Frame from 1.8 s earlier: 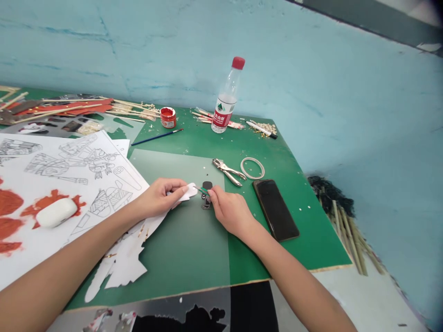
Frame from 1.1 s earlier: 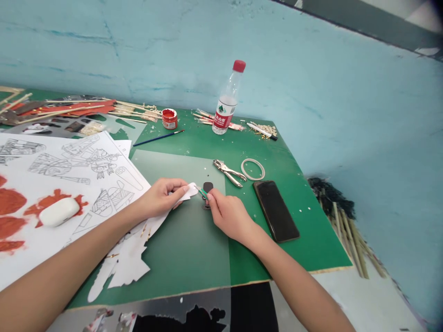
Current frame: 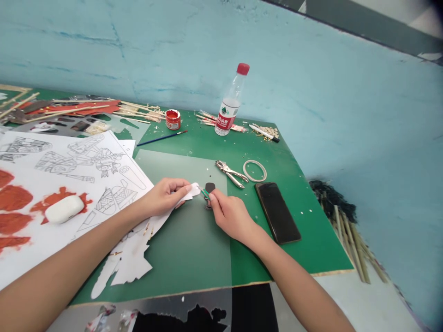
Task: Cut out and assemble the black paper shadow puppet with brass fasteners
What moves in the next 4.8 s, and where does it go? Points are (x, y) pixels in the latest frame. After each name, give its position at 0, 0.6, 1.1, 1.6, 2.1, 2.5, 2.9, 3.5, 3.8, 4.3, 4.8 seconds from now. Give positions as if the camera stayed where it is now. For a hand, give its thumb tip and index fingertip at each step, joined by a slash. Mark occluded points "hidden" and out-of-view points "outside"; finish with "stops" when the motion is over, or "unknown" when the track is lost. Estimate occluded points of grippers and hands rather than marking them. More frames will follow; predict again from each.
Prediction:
shadow puppet, black patterned front and white back: (138, 240) (139, 239) (139, 239) (130, 243) (130, 245) (130, 245) (131, 244) (133, 243) (134, 241) (138, 238) (140, 238)
green craft knife: (205, 193) (205, 193) (205, 194) (209, 200) (208, 201) (207, 201) (207, 200) (209, 197) stops
left hand: (194, 188)/(189, 199) (194, 188)/(187, 201) (195, 188)/(190, 200) (193, 197)/(191, 203) (193, 200)/(191, 206) (194, 202)/(190, 208) (194, 200)/(190, 207) (193, 196)/(189, 203) (193, 192)/(191, 201) (193, 187)/(192, 196) (193, 187)/(191, 197)
right hand: (211, 197)/(210, 204) (210, 197)/(211, 203) (209, 198)/(209, 207) (214, 203)/(206, 196) (214, 204)/(205, 198) (214, 204)/(205, 198) (214, 203)/(206, 196) (214, 202)/(207, 193) (213, 201)/(206, 192) (210, 199)/(204, 189) (211, 198)/(204, 189)

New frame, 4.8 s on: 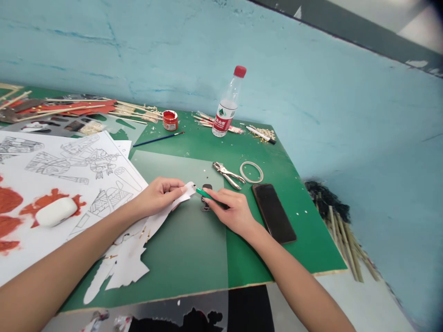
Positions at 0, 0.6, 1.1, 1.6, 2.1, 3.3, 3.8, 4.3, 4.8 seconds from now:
shadow puppet, black patterned front and white back: (136, 241) (135, 242) (120, 252) stops
green craft knife: (206, 196) (214, 190) (208, 206) (207, 209) (206, 210) (206, 211) (207, 212) (204, 212) (206, 206)
left hand: (190, 189)/(187, 199) (190, 191)/(187, 200) (189, 209)/(179, 217) (188, 209)/(176, 216) (187, 209)/(176, 215) (186, 211)/(175, 217) (188, 206)/(175, 213) stops
right hand: (208, 200)/(201, 191) (215, 195)/(207, 189) (209, 205)/(213, 216) (207, 208)/(213, 218) (206, 210)/(212, 219) (206, 211)/(211, 220) (206, 213)/(207, 212) (207, 216)/(203, 208) (209, 211)/(204, 202)

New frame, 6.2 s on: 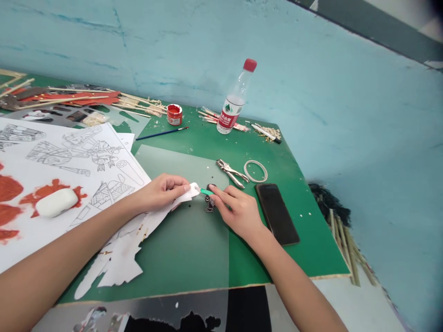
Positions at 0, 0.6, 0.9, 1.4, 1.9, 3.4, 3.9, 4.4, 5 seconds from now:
shadow puppet, black patterned front and white back: (132, 240) (134, 239) (118, 247) (113, 249) (111, 249) (127, 206) (129, 210) (130, 214) (131, 223)
green craft knife: (208, 193) (214, 187) (213, 202) (203, 209) (203, 209) (219, 187) (227, 190) (231, 185) (332, 322)
left hand: (195, 188)/(188, 199) (194, 189)/(188, 199) (190, 207)/(177, 213) (187, 213)/(175, 219) (187, 214)/(174, 220) (158, 178)/(152, 179) unknown
right hand: (213, 196)/(210, 186) (219, 192)/(214, 190) (214, 196)/(227, 213) (203, 200)/(215, 214) (201, 201)/(215, 211) (212, 194)/(219, 190) (227, 194)/(227, 189) (227, 187)/(227, 187) unknown

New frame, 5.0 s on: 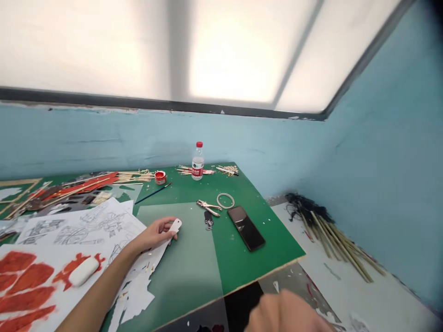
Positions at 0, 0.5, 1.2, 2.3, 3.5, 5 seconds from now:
shadow puppet, black patterned front and white back: (143, 269) (141, 275) (149, 197) (178, 225) stops
green craft knife: (249, 261) hidden (284, 277) hidden hidden hidden
small black puppet piece: (208, 219) (208, 219) (208, 219) (212, 221) (213, 236) (172, 215)
metal hole punch pliers: (208, 207) (208, 207) (208, 207) (208, 207) (208, 207) (201, 201)
left hand: (178, 232)/(181, 223) (172, 239)/(181, 219) (162, 203)/(169, 184) (182, 222)/(186, 220) (175, 225)/(179, 230) (177, 212)/(176, 216)

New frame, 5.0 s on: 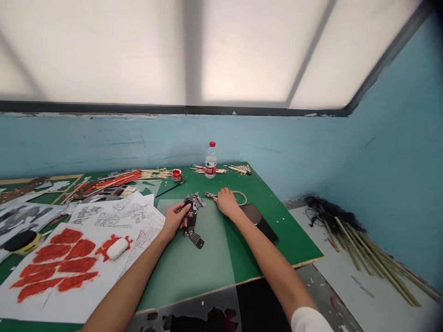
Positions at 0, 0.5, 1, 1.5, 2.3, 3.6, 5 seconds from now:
metal hole punch pliers: (213, 196) (207, 193) (205, 205) (207, 213) (205, 216) stops
left hand: (192, 204)/(190, 208) (189, 206)/(188, 211) (191, 211)/(189, 215) (194, 214)/(189, 224) (195, 215)/(190, 226) stops
right hand: (215, 198)/(218, 196) (209, 193)/(201, 195) (203, 204)/(207, 216) (212, 208)/(215, 223) (211, 213)/(217, 223) (211, 212)/(215, 223) (210, 209)/(215, 219)

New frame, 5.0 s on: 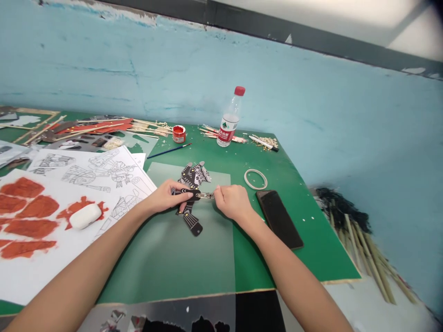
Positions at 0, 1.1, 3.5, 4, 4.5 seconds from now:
metal hole punch pliers: (208, 196) (208, 193) (205, 184) hidden hidden
left hand: (196, 194)/(188, 207) (194, 187)/(192, 202) (218, 227)/(216, 186) (219, 223)/(217, 189) (217, 217)/(214, 186)
right hand: (217, 188)/(220, 199) (216, 187)/(221, 202) (184, 201)/(196, 208) unknown

